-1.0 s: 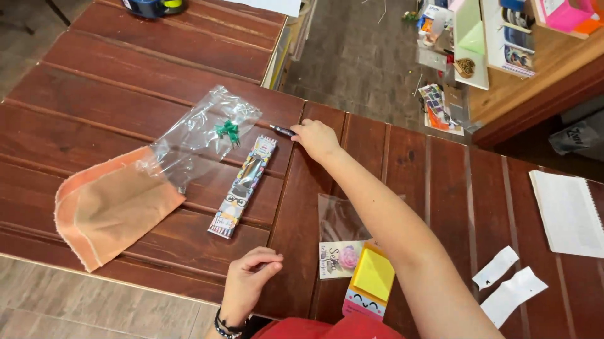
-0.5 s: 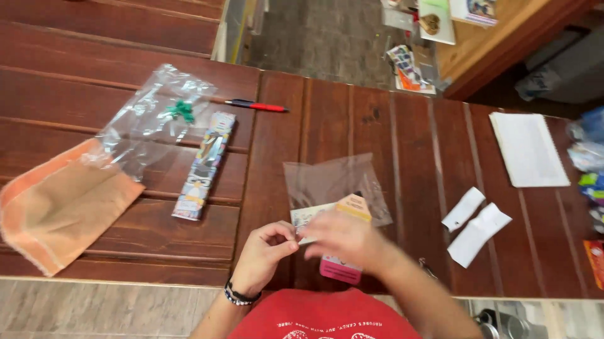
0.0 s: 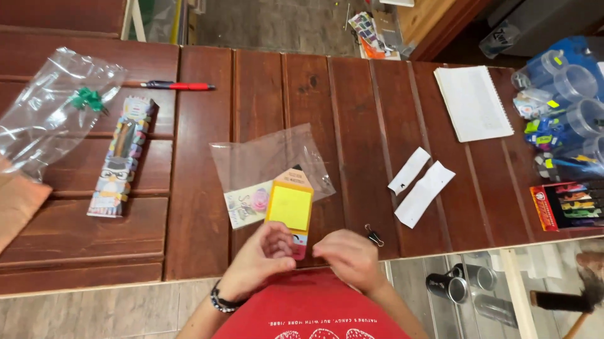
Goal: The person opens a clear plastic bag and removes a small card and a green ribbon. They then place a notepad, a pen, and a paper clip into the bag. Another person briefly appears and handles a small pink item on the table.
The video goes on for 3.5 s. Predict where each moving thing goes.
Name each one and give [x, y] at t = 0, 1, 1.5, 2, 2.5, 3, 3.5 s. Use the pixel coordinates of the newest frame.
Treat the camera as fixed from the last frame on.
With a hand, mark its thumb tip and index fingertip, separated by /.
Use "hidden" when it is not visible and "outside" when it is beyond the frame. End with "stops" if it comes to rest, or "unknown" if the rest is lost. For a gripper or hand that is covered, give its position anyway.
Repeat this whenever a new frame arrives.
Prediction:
pencil-shaped card with yellow sticky notepad: [289, 213] [292, 212] [307, 215] [317, 218] [309, 221] stops
left hand: [295, 266]/[288, 235] [277, 220]/[269, 221] [301, 239]/[289, 210] [312, 246]/[304, 215] [305, 221]/[298, 207] [301, 216]/[297, 219] [298, 214]/[296, 217]
right hand: [323, 251]/[315, 252] [355, 199]/[348, 185] [311, 218]/[308, 206] [318, 223]/[316, 218] [313, 230]/[306, 231] [320, 229]/[309, 229] [320, 233]/[309, 231]

